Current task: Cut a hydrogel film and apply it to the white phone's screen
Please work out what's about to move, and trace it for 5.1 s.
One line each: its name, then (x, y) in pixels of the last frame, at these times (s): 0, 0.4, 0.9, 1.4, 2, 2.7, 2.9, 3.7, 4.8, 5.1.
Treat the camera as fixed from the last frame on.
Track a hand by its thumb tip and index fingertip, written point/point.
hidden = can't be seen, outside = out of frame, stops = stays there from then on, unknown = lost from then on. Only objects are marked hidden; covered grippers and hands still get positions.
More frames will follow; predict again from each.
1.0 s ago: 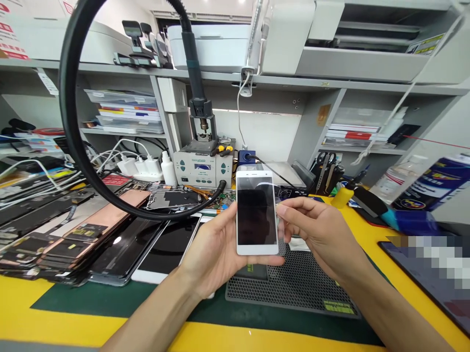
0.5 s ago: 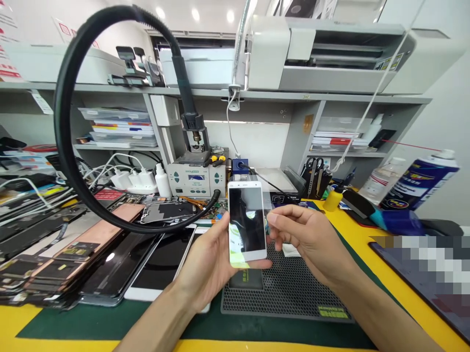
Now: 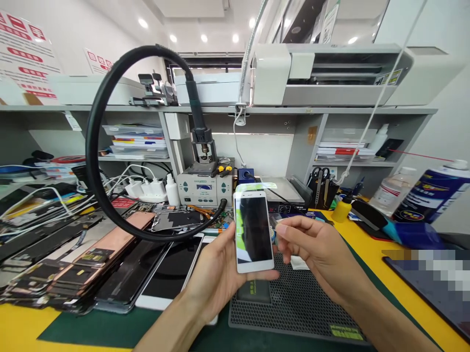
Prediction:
clear hydrogel screen film: (260, 220) (258, 227) (257, 227) (259, 226) (259, 230) (258, 228) (258, 227) (258, 231) stops

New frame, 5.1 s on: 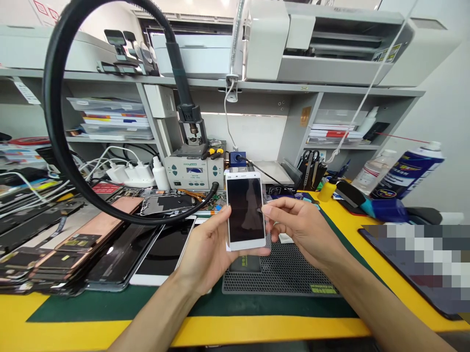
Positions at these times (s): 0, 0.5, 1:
left hand: (232, 206)/(255, 202) (227, 202)/(252, 193) (230, 204)/(257, 201)

